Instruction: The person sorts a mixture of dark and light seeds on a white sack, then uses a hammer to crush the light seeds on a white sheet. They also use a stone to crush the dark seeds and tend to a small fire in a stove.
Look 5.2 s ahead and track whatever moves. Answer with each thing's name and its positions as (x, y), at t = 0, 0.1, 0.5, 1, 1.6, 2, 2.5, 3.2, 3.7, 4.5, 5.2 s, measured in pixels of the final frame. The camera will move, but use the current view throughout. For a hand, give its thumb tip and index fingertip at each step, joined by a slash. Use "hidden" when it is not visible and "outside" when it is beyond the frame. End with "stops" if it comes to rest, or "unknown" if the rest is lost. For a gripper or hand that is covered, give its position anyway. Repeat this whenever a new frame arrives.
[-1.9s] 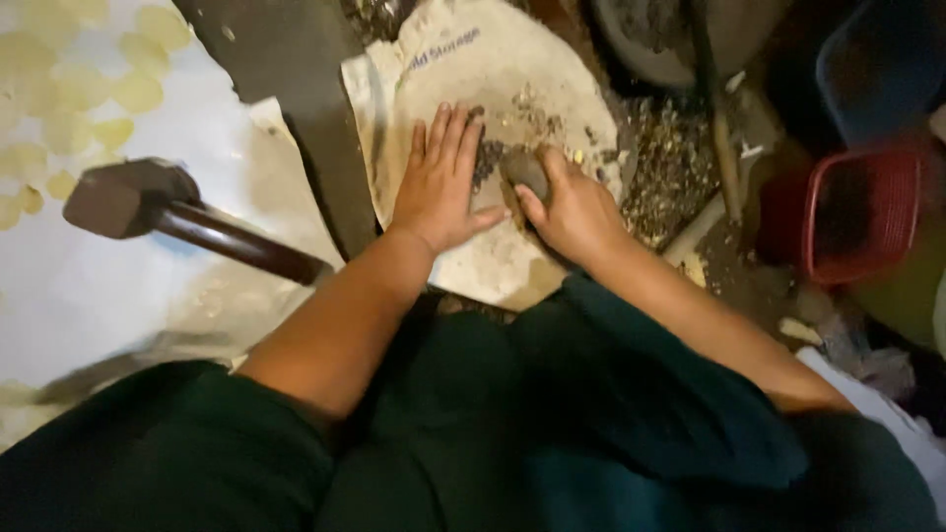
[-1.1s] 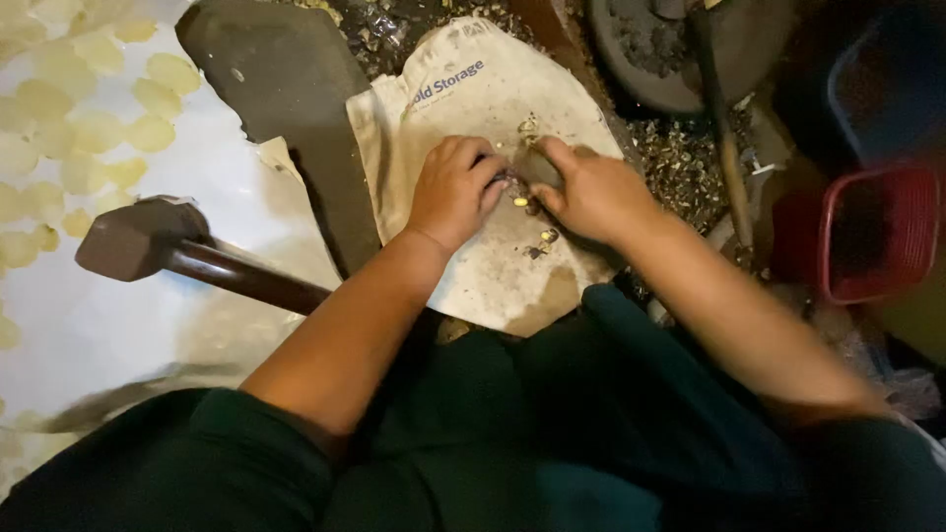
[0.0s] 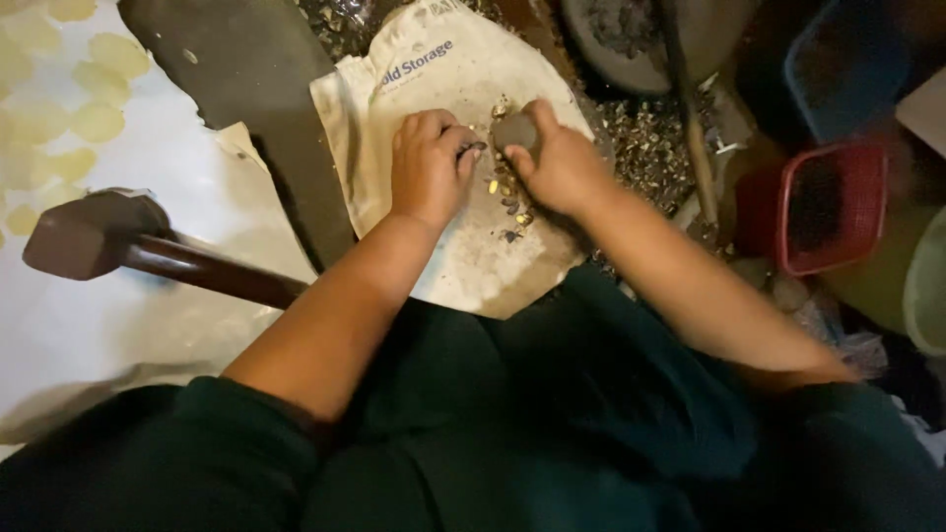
gray rounded stone: (514, 133) (513, 149) (494, 148) (507, 149) (506, 118) (512, 139) (508, 115) (478, 134) (486, 124) (490, 112) (528, 98)
left hand: (475, 157)/(472, 149) (480, 158)/(477, 147) (470, 154)/(472, 140) (477, 152)/(473, 140) (460, 151)/(461, 138) (475, 153)/(470, 138) (460, 151)/(466, 131) (453, 152)/(445, 130) (457, 134)/(452, 126) (462, 154)/(454, 131) (464, 144)/(465, 147)
right hand: (512, 156)/(526, 121) (513, 172)/(524, 135) (500, 174)/(505, 129) (510, 171)/(519, 132) (505, 139)/(518, 104) (514, 162)/(523, 121) (501, 137)/(519, 102) (483, 156)/(489, 109) (490, 148)/(506, 115) (487, 144)/(498, 103) (502, 176)/(504, 158)

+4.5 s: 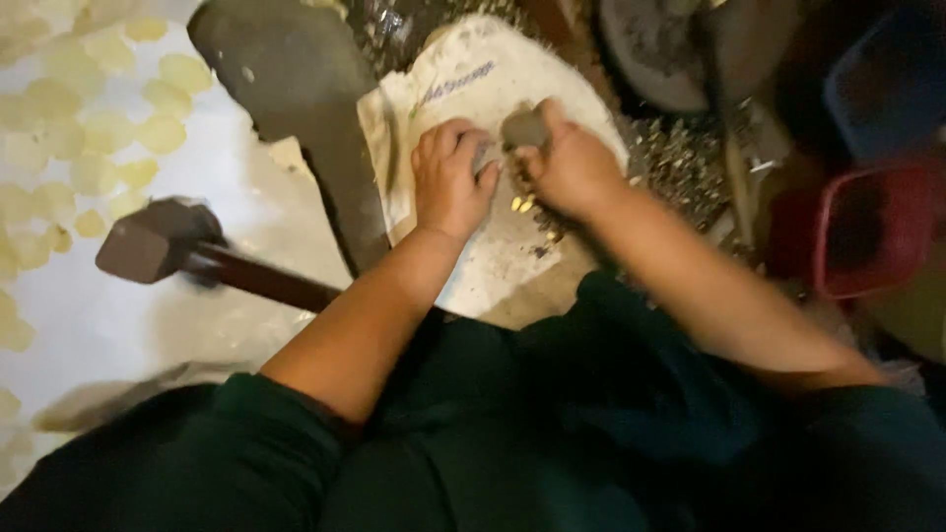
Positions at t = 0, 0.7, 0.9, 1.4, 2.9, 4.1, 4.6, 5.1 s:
gray rounded stone: (525, 130) (553, 113) stops
handful of yellow kernels: hidden (525, 203) (525, 203) (525, 203) (525, 203) (541, 200) (527, 189) (483, 186)
left hand: (495, 169)/(489, 148) (497, 160)/(498, 162) (515, 154)/(517, 148) (516, 154)/(519, 153) (489, 142)/(491, 153) (512, 207)/(518, 197) (530, 187)/(538, 179) (521, 135)/(508, 174)
right hand: (520, 161)/(533, 121) (533, 191)/(535, 173) (562, 179)/(561, 170) (571, 210)/(570, 205) (577, 200)/(581, 190) (554, 221)/(554, 206) (590, 190)/(579, 188) (547, 213)/(549, 202)

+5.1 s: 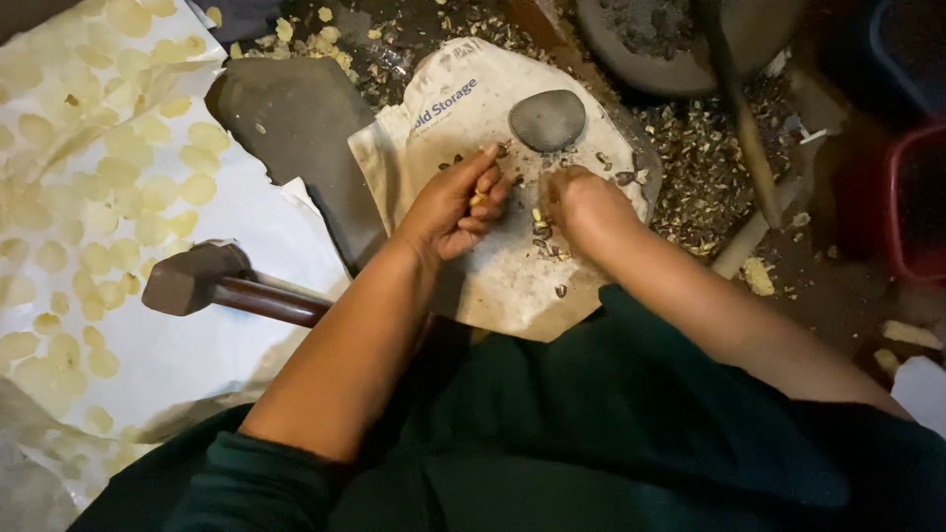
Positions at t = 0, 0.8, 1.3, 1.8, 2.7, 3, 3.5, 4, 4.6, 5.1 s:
heavy hammer with brown handle: (226, 291) (226, 291) (226, 291) (280, 251) (224, 161) (164, 137) (210, 179) (246, 196) (150, 191) (223, 240)
handful of yellow kernels: (479, 197) (516, 214) hidden hidden hidden hidden hidden hidden hidden hidden
left hand: (494, 143)/(489, 183) (524, 170)/(539, 184) (25, 76)/(92, 69) (211, 197)/(216, 187) (191, 240)/(179, 238) (209, 219)/(202, 216) (193, 275)/(164, 262) (183, 285)/(157, 263) (194, 257)/(178, 252) (171, 308)/(138, 292)
right hand: (553, 215)/(556, 204) (534, 220)/(511, 203) (332, 279)/(322, 266) (273, 265)/(303, 237) (209, 200)/(242, 152) (174, 181)/(214, 166) (214, 217)/(249, 191) (245, 229)/(274, 196) (167, 232)/(196, 220) (232, 270)/(255, 234)

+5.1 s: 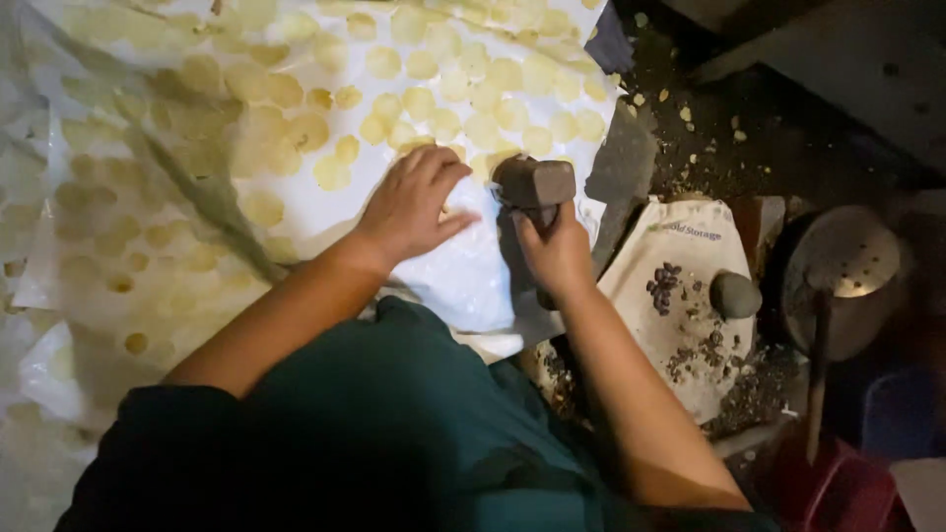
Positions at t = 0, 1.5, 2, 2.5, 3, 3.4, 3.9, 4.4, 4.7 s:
heavy hammer with brown handle: (537, 198) (498, 215) (569, 176) (499, 180) (566, 131) (434, 179) (439, 134) (397, 158) (387, 170)
left hand: (470, 211)/(465, 179) (416, 172)/(417, 159) (445, 183)/(435, 182) (386, 166)/(392, 162) (421, 174)/(417, 145) (353, 168)/(353, 155) (371, 169)/(363, 168) (338, 187)/(332, 166) (333, 177)/(327, 161)
right hand: (522, 222)/(552, 213) (499, 240)/(525, 238) (536, 218)/(545, 222) (486, 204)/(518, 198) (533, 186)/(535, 195) (445, 202)/(471, 181) (456, 170)/(472, 162) (414, 201)/(446, 184) (410, 190)/(444, 184)

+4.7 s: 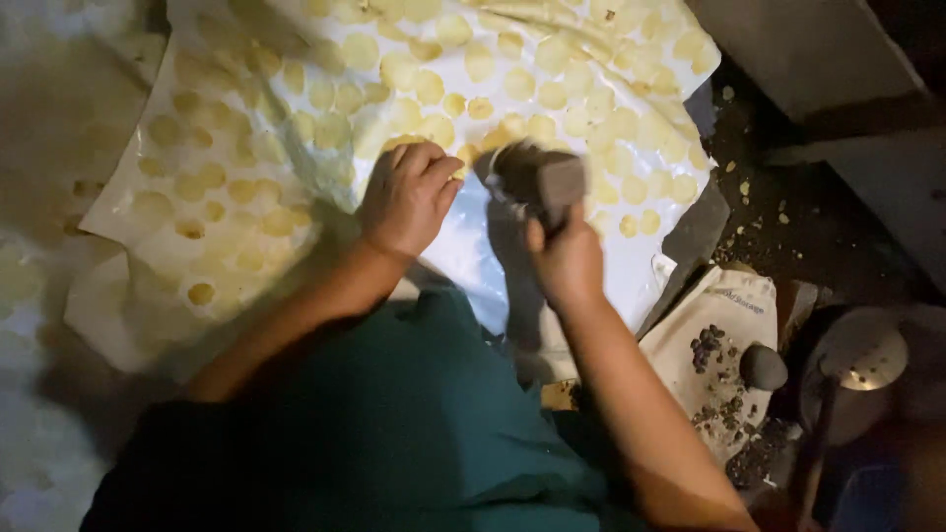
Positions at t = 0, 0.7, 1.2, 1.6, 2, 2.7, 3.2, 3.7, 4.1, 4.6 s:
heavy hammer with brown handle: (541, 195) (695, 151) (531, 141) (563, 249) (600, 296) (806, 319) (717, 268) (833, 303) (678, 254) (655, 256)
left hand: (459, 181)/(462, 166) (477, 183)/(480, 171) (432, 178)/(438, 159) (408, 215)/(401, 191) (415, 184)/(414, 185) (617, 244)/(616, 241) (601, 193)/(608, 191) (609, 246)/(611, 236) (577, 153)/(579, 121) (585, 180)/(581, 110)
right hand: (534, 213)/(563, 213) (614, 181)/(631, 213) (512, 193)/(542, 185) (547, 279)/(576, 274) (581, 311)/(602, 315) (708, 309)/(711, 326) (675, 275)/(692, 286) (735, 299)/(733, 299) (657, 270)/(668, 275) (632, 278)/(658, 267)

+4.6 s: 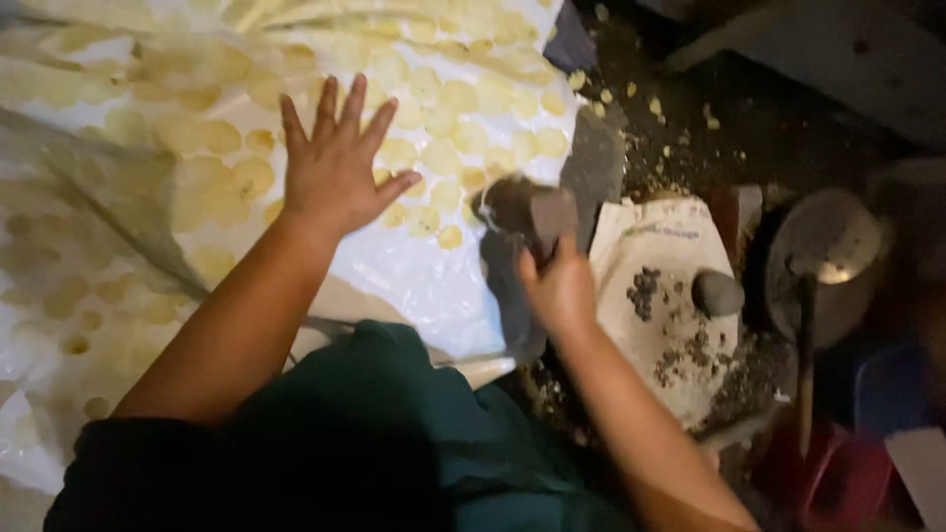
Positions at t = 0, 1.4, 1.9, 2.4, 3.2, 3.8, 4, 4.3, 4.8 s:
heavy hammer with brown handle: (532, 223) (505, 231) stops
white plastic sheet with yellow discs: (281, 170) (316, 162) (310, 171) (314, 51) stops
perforated ladle with wooden handle: (807, 310) (807, 310) (807, 310) (807, 310) (807, 310) (811, 312) (849, 312) (866, 347) (872, 345)
left hand: (418, 172)/(390, 99) outside unknown
right hand: (521, 252)/(549, 230) (561, 61)/(564, 73) (589, 80)/(605, 88) (767, 403)/(779, 371) (779, 461)/(774, 460) (809, 378)/(799, 359) (815, 386)/(835, 365) (846, 424)/(854, 403) (843, 435)/(859, 409)

